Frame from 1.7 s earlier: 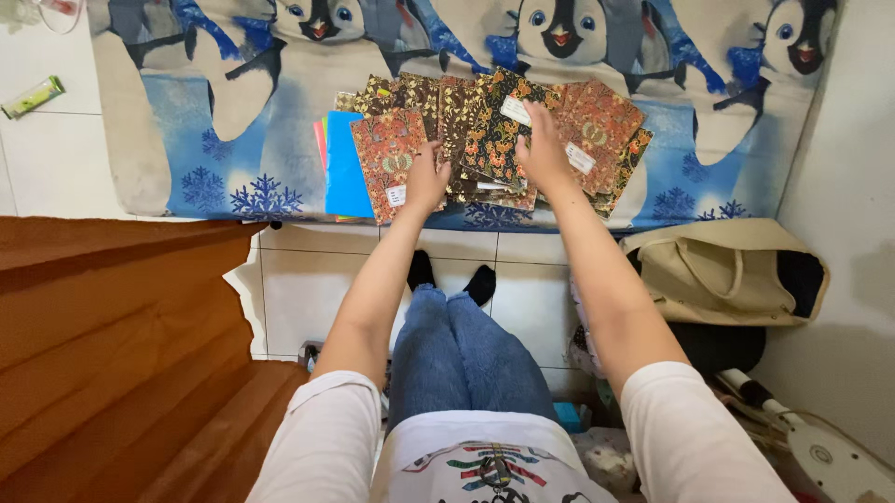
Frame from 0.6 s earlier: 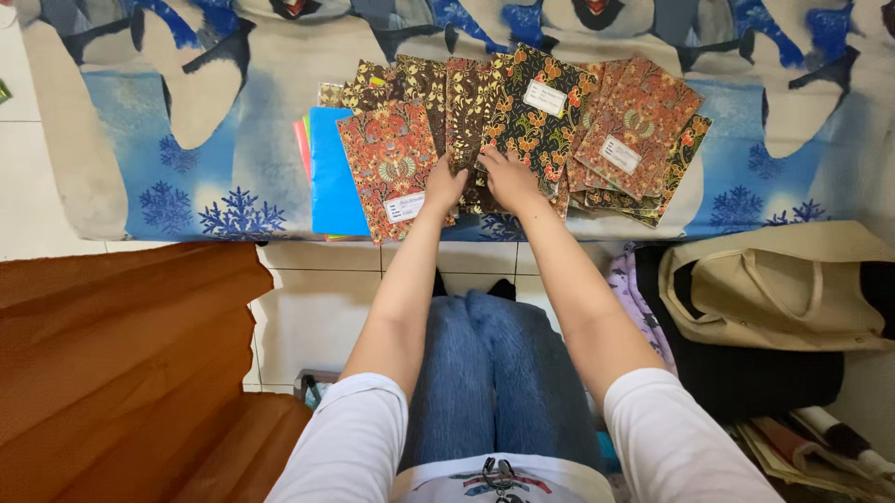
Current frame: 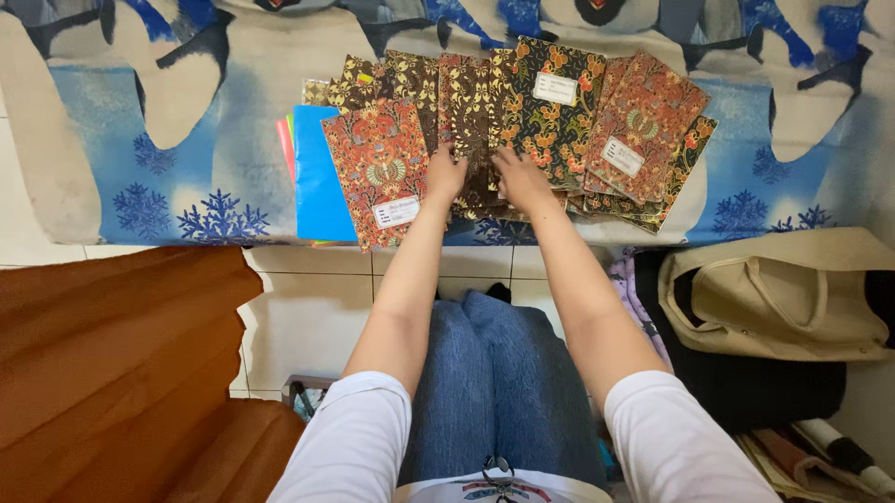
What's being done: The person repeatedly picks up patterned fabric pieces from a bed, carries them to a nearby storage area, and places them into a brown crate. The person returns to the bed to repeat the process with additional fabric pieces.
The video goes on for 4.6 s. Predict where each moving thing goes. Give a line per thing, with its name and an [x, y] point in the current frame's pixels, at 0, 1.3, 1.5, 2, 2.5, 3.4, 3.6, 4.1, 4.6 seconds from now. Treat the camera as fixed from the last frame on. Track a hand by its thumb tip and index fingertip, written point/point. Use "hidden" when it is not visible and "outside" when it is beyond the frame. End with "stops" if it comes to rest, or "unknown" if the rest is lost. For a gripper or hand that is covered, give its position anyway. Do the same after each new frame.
brown and gold batik notebooks: [478, 129] [490, 137] [491, 139] [484, 148] [475, 156] [478, 160] [472, 162] [466, 173] [464, 204]
black and orange floral notebook: [552, 112] [574, 121] stops
left hand: [464, 161]/[449, 146] [504, 168]/[494, 176] [501, 168]/[495, 172] [492, 179]/[490, 178] [481, 190]/[478, 189] [474, 200]/[458, 206] [464, 204]/[450, 205] [439, 224]/[432, 208] [404, 271]/[396, 237]
right hand: [505, 182]/[496, 157] [526, 205]/[513, 182] [521, 203]/[515, 180] [509, 218]/[498, 193] [499, 224]/[483, 203] [524, 214]/[517, 198] [526, 223]/[522, 203] [523, 212]/[550, 187] [552, 205]/[538, 208]

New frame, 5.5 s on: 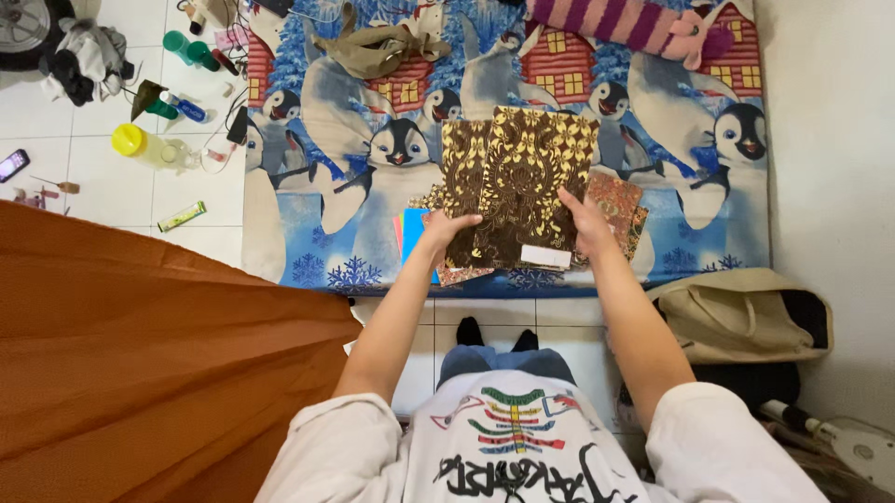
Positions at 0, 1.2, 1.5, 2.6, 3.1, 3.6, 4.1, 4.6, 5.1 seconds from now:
brown and gold batik notebooks: [517, 189] [613, 216] [645, 231] [813, 359] [868, 422] [891, 465] outside outside outside
left hand: [480, 221]/[476, 209] [561, 221]/[561, 216] [594, 232]/[596, 222] [769, 327]/[765, 317] [836, 380]/[831, 372] [871, 419]/[862, 409] outside outside outside
right hand: [561, 190]/[553, 187] [656, 241]/[649, 235] [677, 265]/[673, 253] [830, 402]/[816, 382] [876, 464]/[862, 446] outside/[888, 493] outside outside outside

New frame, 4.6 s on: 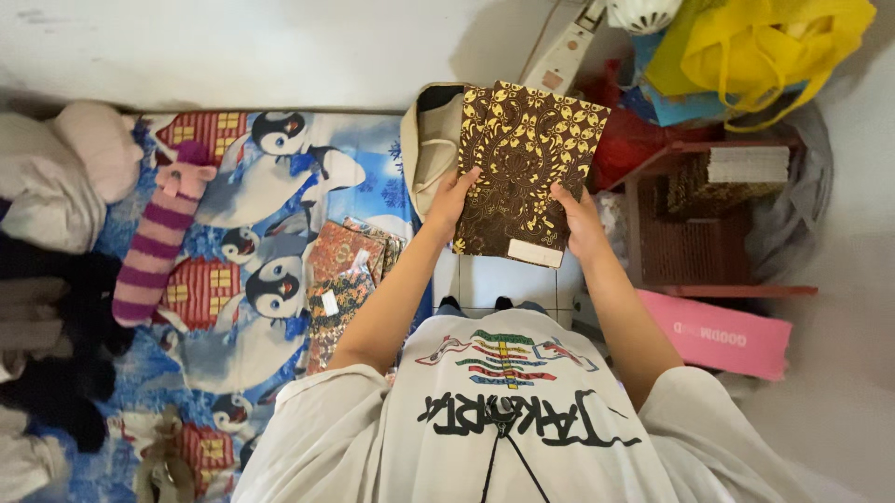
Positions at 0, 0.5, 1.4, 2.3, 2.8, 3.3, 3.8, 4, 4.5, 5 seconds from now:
brown and gold batik notebooks: [527, 172] [547, 182] [596, 207] [690, 226] [725, 229] [751, 238] [761, 233] [766, 228] [767, 203] [771, 183]
left hand: [476, 171]/[485, 171] [494, 168]/[504, 169] [548, 179]/[556, 185] [654, 190]/[654, 184] [695, 193]/[697, 188] [726, 206]/[725, 199] [739, 200]/[739, 190] [744, 191]/[745, 183] [751, 156]/[754, 158] [780, 123]/[763, 129]
right hand: [555, 185]/[556, 175] [573, 200]/[578, 190] [618, 232]/[622, 222] [712, 253]/[709, 244] [749, 254]/[746, 246] [791, 263]/[785, 247] [800, 258]/[800, 242] [803, 255]/[804, 240] [808, 228]/[815, 215] [809, 212]/[815, 199]

